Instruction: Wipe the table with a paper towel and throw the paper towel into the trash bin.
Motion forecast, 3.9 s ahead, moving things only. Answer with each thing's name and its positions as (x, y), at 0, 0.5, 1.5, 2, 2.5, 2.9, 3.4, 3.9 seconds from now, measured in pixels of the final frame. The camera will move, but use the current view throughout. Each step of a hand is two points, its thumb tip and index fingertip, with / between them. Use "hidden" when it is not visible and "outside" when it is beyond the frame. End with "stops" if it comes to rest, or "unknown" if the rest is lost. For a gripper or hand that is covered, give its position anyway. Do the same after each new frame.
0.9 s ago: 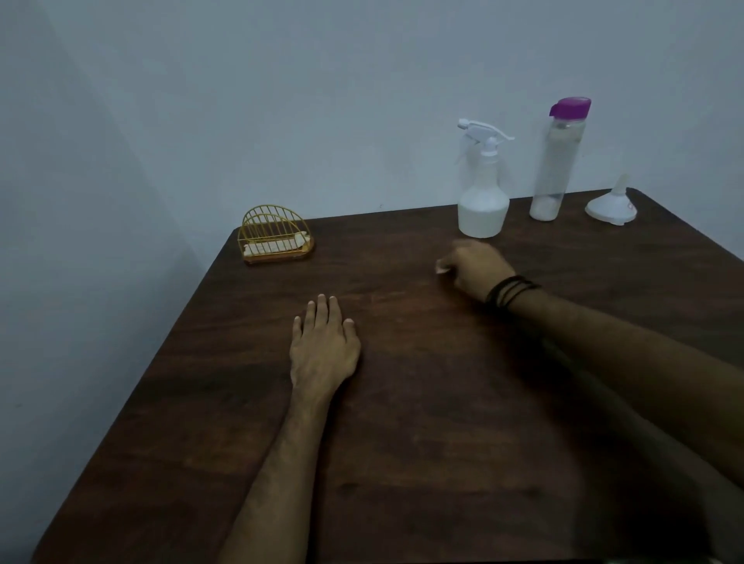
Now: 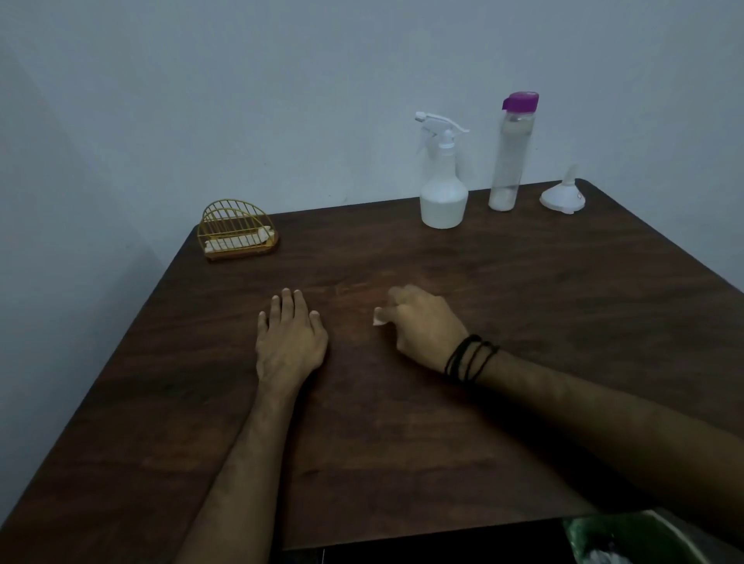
small folded white paper towel: (380, 317) (389, 286) (439, 260) (452, 290) (522, 310) (668, 413) outside outside
left hand: (312, 310)/(293, 290) (313, 309)/(295, 288) (314, 308)/(296, 288) (393, 313)/(369, 289) (464, 333)/(445, 301) (656, 450)/(627, 385) outside outside
right hand: (397, 324)/(377, 318) (399, 291)/(385, 284) (451, 266)/(439, 258) (459, 290)/(447, 281) (527, 313)/(522, 297) (679, 414)/(687, 401) outside outside

